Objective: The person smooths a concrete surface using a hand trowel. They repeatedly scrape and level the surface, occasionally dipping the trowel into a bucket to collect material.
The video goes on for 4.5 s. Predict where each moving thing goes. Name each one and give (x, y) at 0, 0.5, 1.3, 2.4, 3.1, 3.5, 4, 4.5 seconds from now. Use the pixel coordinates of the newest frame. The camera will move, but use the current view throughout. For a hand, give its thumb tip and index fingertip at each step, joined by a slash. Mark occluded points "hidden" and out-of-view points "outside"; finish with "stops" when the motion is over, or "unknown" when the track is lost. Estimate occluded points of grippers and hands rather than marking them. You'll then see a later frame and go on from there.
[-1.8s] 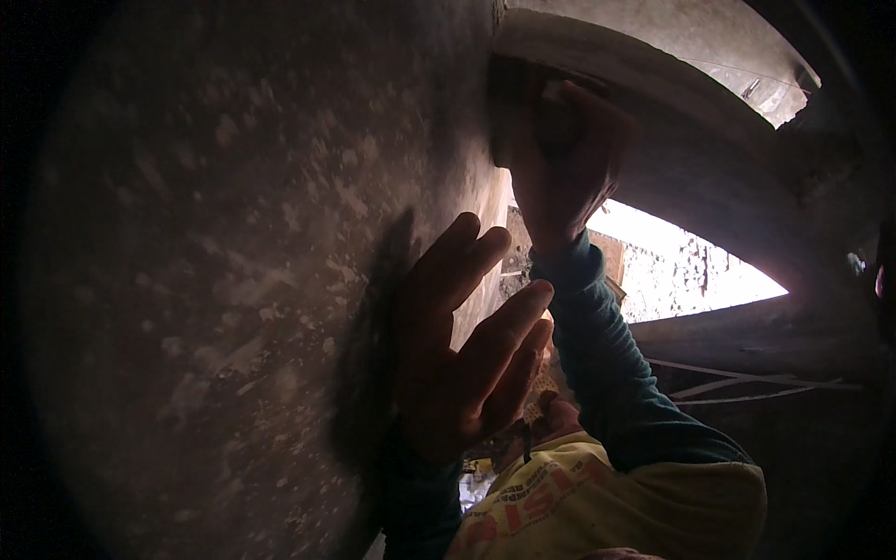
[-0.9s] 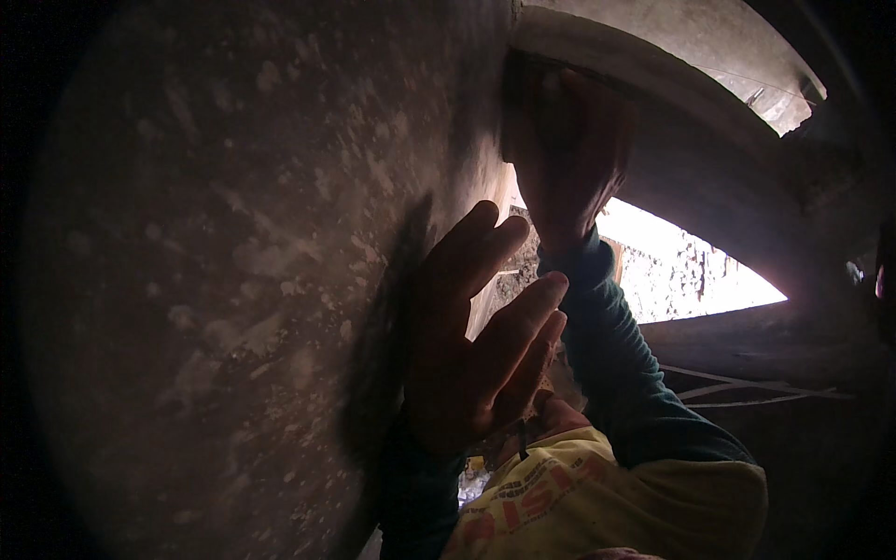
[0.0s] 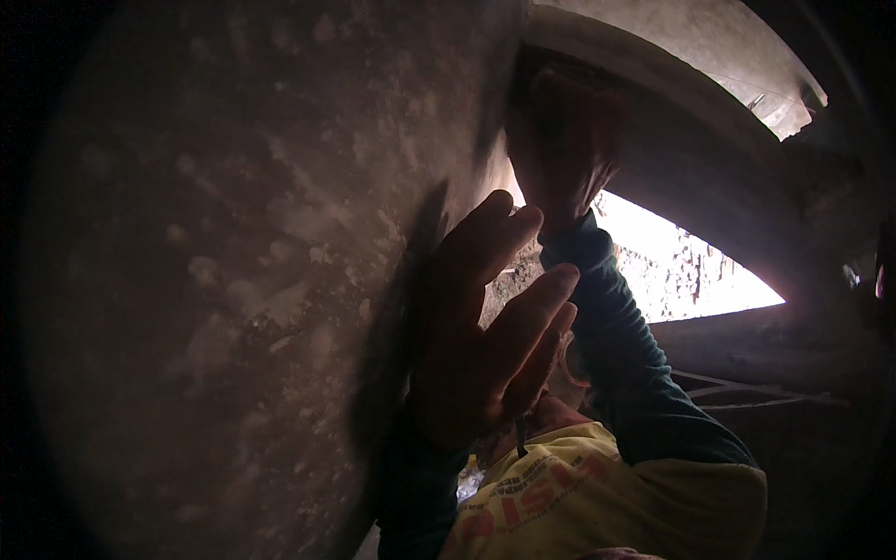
small rectangular hand trowel: (532, 95) (525, 95) (527, 94) (609, 47) (594, 51) (657, 53) (653, 58) (667, 57)
left hand: (559, 308)/(579, 259) (554, 310)/(563, 264) (552, 311)/(560, 266) (570, 315)/(570, 290) (566, 316)/(565, 288) (566, 309)/(562, 285) stops
right hand: (517, 108)/(535, 83) (515, 105)/(530, 85) (517, 109)/(524, 77) (606, 44)/outside (569, 29)/(566, 14) (641, 45)/(620, 16) (653, 63)/(625, 15) (661, 45)/(636, 8)

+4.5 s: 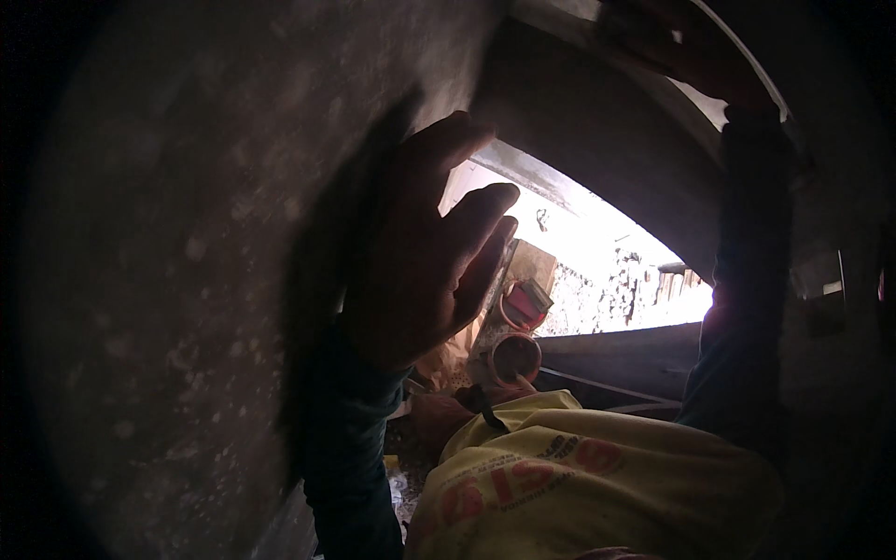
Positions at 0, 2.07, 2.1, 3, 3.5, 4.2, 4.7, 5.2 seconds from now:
small rectangular hand trowel: (630, 42) (570, 15) (573, 12) (595, 35) (619, 43) (711, 126) (677, 99) (755, 140)
left hand: (506, 225)/(501, 190) (499, 215)/(498, 179) (498, 215)/(498, 178) (479, 210)/(475, 176) (487, 216)/(485, 186) (503, 211)/(496, 178) (496, 210)/(490, 178) (505, 209)/(494, 176)
right hand: (626, 29)/(611, 2) outside outside (597, 27)/(596, 20) (630, 29)/(632, 27) (698, 103)/(696, 83) (667, 86)/(670, 78) (727, 156)/(730, 120)

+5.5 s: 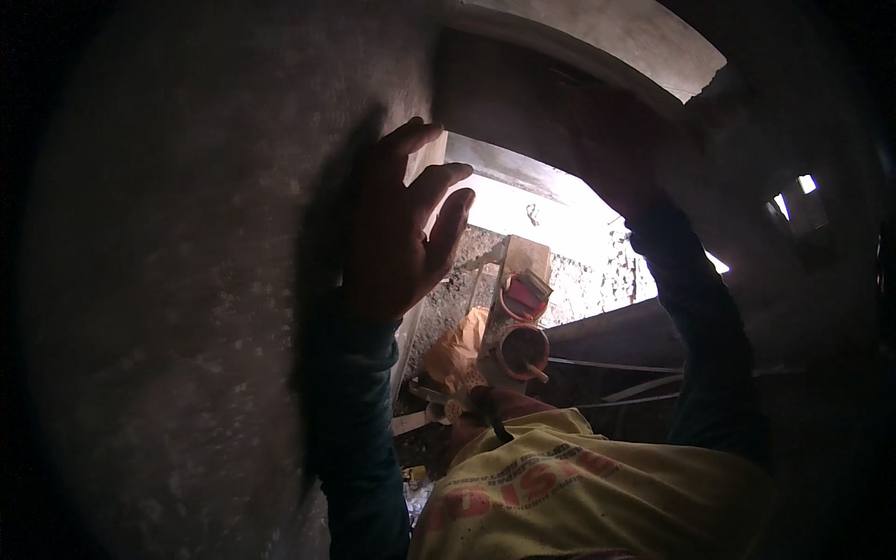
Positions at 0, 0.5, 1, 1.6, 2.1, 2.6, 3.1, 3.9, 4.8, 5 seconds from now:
small rectangular hand trowel: (577, 105) (470, 72) (474, 114) (467, 110) (520, 86) (477, 64) (558, 99) (574, 58) (607, 55) (535, 28)
right hand: (555, 102)/(548, 65) (492, 86)/(472, 51) (475, 117)/(470, 94) (465, 108)/(455, 89) (493, 102)/(510, 71) (462, 77)/(470, 51) (510, 91)/(508, 66) (575, 47)/(578, 24) (582, 35)/(584, 29) (514, 20)/(514, 11)

